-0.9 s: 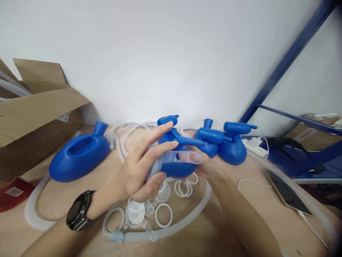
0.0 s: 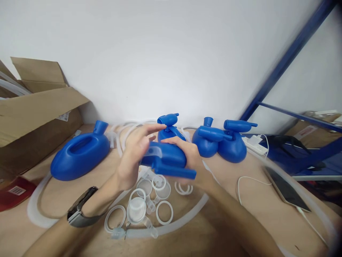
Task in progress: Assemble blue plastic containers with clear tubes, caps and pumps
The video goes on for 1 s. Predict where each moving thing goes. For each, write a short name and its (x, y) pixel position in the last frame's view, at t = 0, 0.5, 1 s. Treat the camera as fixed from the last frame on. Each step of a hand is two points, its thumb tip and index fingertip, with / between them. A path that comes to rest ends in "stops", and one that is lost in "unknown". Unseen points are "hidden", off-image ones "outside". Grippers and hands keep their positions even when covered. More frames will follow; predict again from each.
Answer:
blue plastic funnel attachment with spout: (167, 158) (158, 147) (164, 156)
clear plastic cap with strap: (149, 150) (150, 132) (162, 144)
left hand: (152, 135)/(168, 130) (149, 129)/(152, 139) (161, 142)/(165, 143)
right hand: (157, 169)/(159, 144) (169, 153)/(167, 128) (164, 140)/(159, 139)

